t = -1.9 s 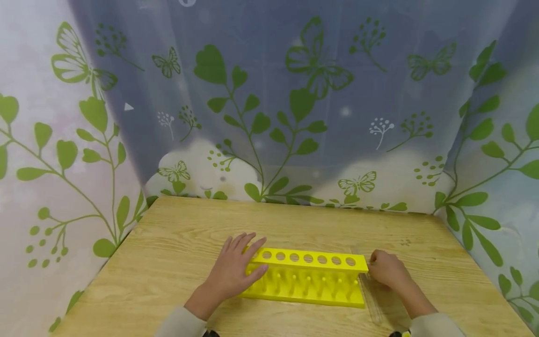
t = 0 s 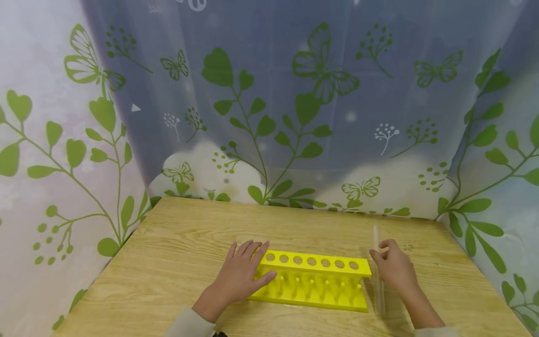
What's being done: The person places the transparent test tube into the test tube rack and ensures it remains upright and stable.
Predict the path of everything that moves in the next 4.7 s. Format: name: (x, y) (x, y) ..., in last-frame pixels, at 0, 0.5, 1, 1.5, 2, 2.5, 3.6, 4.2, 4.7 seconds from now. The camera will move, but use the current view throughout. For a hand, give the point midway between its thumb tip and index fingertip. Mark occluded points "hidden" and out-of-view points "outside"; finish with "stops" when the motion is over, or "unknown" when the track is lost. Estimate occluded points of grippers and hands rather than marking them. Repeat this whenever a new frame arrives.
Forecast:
transparent test tube: (378, 265) (381, 254) (382, 244) (384, 237) (385, 236) stops
right hand: (370, 245) (375, 232) (378, 226) (384, 225) (385, 226) (385, 227) (385, 223) stops

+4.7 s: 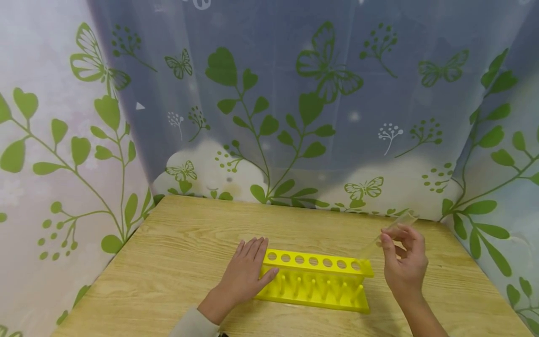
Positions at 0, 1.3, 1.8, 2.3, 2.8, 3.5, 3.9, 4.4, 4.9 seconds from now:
transparent test tube: (385, 235) (379, 237) (377, 237) (375, 238) (374, 237) (374, 239) (374, 240) (371, 241) (369, 243)
right hand: (385, 226) (377, 228) (373, 228) (372, 228) (370, 226) (373, 227) (373, 228) (371, 228) (367, 230)

